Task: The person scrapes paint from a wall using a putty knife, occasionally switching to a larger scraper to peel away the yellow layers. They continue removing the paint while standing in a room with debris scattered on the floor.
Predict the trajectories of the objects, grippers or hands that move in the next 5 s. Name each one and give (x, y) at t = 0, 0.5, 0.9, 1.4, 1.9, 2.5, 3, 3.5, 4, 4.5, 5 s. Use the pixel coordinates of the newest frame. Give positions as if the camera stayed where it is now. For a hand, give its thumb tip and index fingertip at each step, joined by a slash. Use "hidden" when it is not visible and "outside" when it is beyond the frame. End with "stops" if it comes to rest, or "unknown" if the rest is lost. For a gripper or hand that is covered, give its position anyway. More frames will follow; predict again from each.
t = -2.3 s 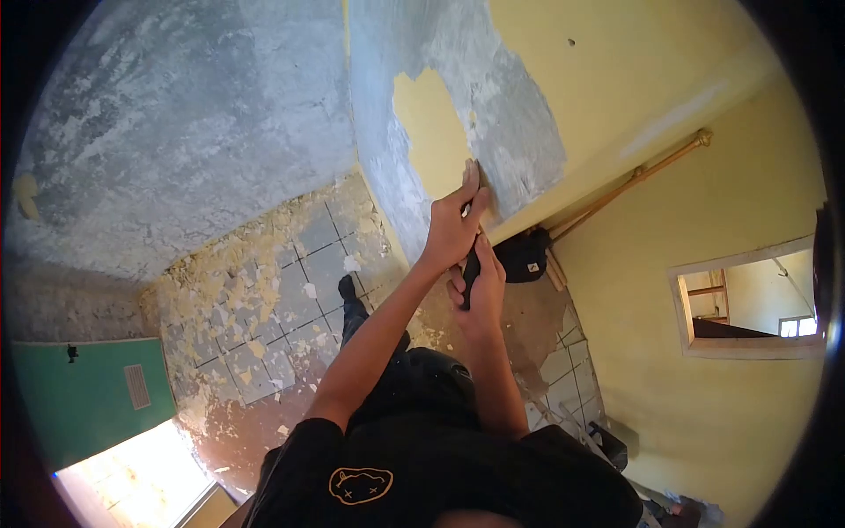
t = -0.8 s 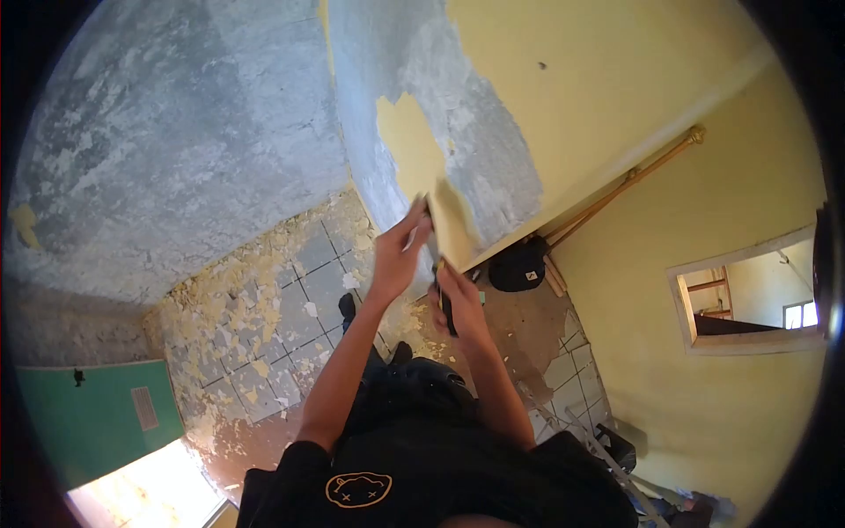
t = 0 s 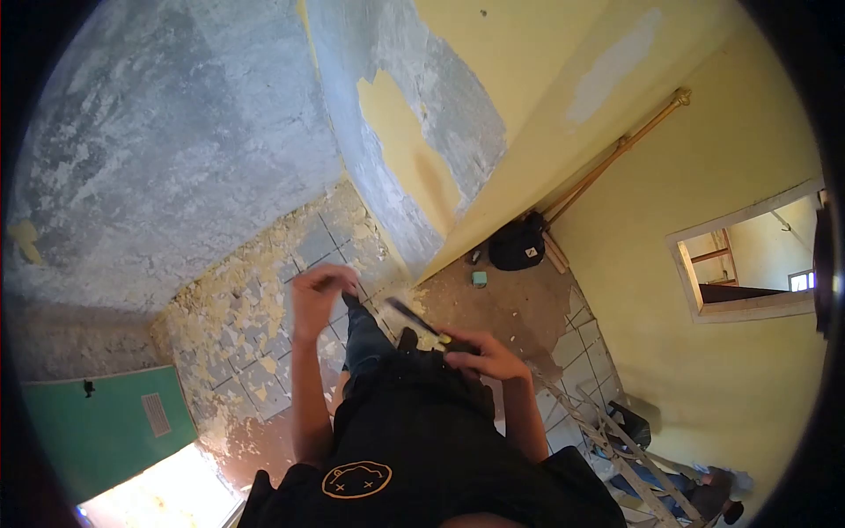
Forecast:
putty knife with black and yellow handle: (433, 331) (468, 274) (436, 323) (433, 327) (459, 306) (417, 292) (437, 279) (451, 272) (462, 263) stops
left hand: (347, 279)/(351, 269) (326, 301)/(330, 291) (374, 313)/(366, 286) (332, 270)/(335, 262) (394, 304)/(389, 282) (396, 277)/(392, 244) (426, 232)/(421, 191) (449, 261)/(435, 223) (469, 263)/(464, 226) (473, 249)/(468, 217) (473, 257)/(469, 224)
right hand: (449, 361)/(435, 328) (464, 306)/(467, 270) (435, 342)/(433, 306) (443, 356)/(441, 321) (468, 336)/(458, 323) (426, 329)/(418, 298) (451, 303)/(423, 285) (455, 284)/(442, 276) (468, 279)/(445, 282) (467, 274)/(446, 276) (468, 277)/(456, 267)

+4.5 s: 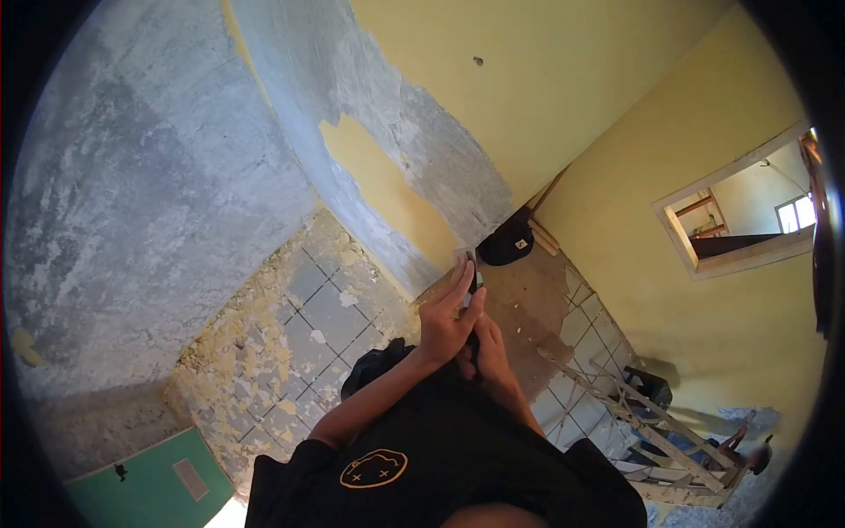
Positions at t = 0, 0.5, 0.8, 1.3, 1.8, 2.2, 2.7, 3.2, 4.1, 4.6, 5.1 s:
left hand: (480, 293)/(469, 261) (482, 302)/(472, 269) (489, 300)/(479, 267) (497, 301)/(483, 264) (485, 284)/(469, 248) (496, 291)/(482, 254) (494, 292)/(482, 253) (484, 285)/(471, 248) (490, 291)/(480, 252) (484, 292)/(474, 254) (484, 285)/(474, 249)
right hand: (477, 312)/(455, 316) (479, 316)/(463, 305) (488, 316)/(469, 316) (499, 312)/(478, 331) (485, 298)/(465, 316) (498, 310)/(476, 322) (496, 312)/(474, 322) (487, 308)/(465, 315) (488, 310)/(468, 315) (482, 312)/(464, 312) (481, 302)/(462, 308)

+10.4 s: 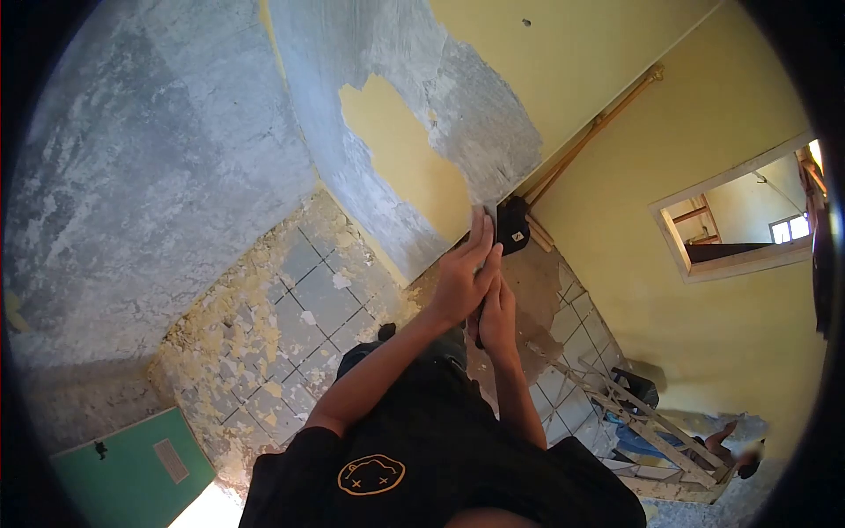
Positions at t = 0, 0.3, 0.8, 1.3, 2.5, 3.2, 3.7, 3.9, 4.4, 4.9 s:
putty knife with black and yellow handle: (482, 264) (483, 260) (486, 258) (489, 263) (488, 256) (478, 247) (483, 257) (475, 244) (476, 239) (478, 259)
left hand: (497, 247)/(491, 214) (496, 248)/(489, 215) (499, 242)/(490, 209) (498, 245)/(491, 211) (500, 245)/(494, 206) (494, 235)/(489, 198) (497, 243)/(493, 207) (488, 236)/(483, 200) (489, 231)/(479, 197) (490, 242)/(482, 208)
right hand: (493, 270)/(473, 274) (492, 266)/(471, 271) (497, 266)/(473, 273) (497, 272)/(474, 282) (495, 265)/(476, 264) (488, 257)/(467, 260) (492, 266)/(469, 263) (484, 260)/(462, 257) (483, 251)/(464, 256) (485, 265)/(473, 254)

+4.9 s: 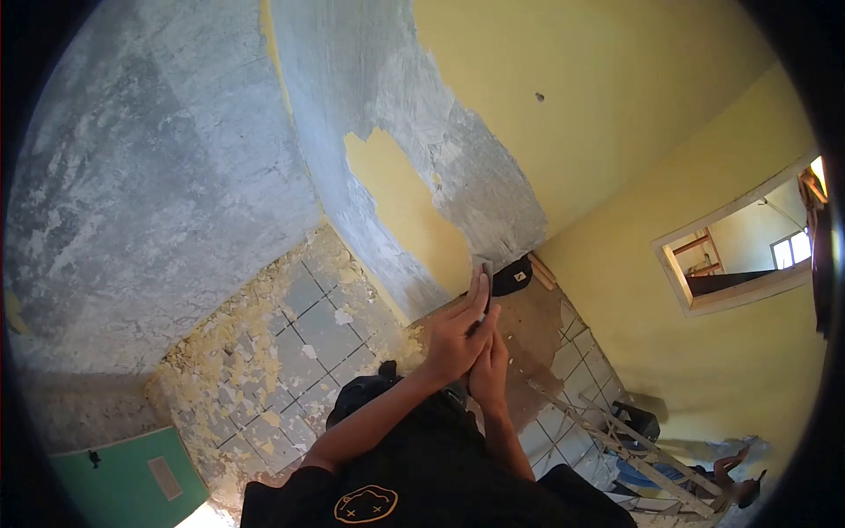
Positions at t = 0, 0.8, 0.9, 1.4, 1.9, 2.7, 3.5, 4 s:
putty knife with black and yellow handle: (478, 321) (482, 303) (483, 313) (476, 299) (485, 305) (476, 293) (477, 292) (481, 308)
left hand: (490, 306)/(483, 272) (496, 298)/(492, 261) (498, 307)/(493, 269) (493, 290)/(485, 255) (501, 295)/(495, 256) (495, 289)/(481, 247) (493, 286)/(482, 245) (497, 297)/(488, 255)
right hand: (485, 326)/(474, 312) (490, 316)/(470, 312) (492, 324)/(469, 324) (489, 311)/(470, 309) (494, 313)/(474, 310) (489, 308)/(470, 310) (489, 306)/(470, 305) (491, 316)/(470, 319)

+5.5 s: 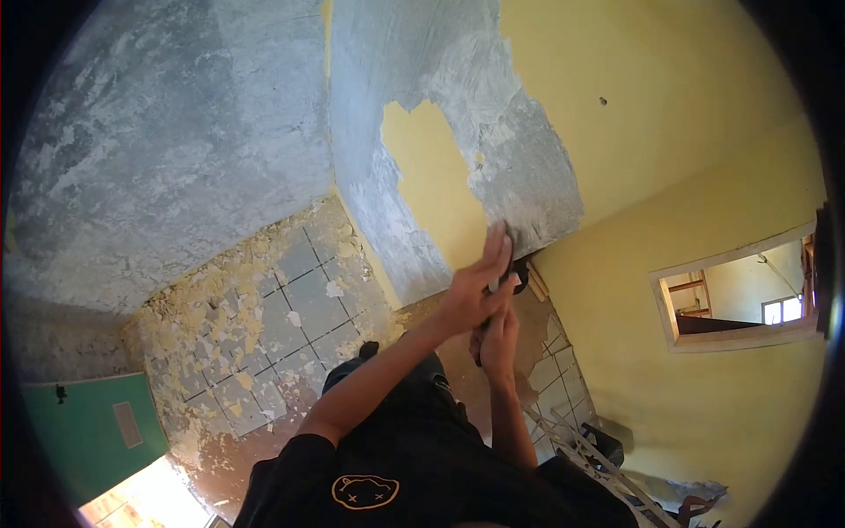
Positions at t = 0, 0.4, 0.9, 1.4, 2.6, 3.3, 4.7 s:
putty knife with black and yellow handle: (494, 285) (487, 277) (498, 298) (474, 298) (503, 280) (462, 222) (359, 322)
left hand: (512, 280)/(509, 238) (503, 271)/(499, 231) (517, 289)/(517, 250) (481, 305)/(469, 278) (339, 311)/(336, 293) (349, 249)/(359, 235) (332, 291)/(335, 282)
right hand: (507, 294)/(483, 307) (496, 292)/(476, 295) (507, 307)/(486, 305) (476, 319)/(470, 313) (504, 286)/(484, 290) (436, 253)/(462, 243) (382, 365)/(399, 323)

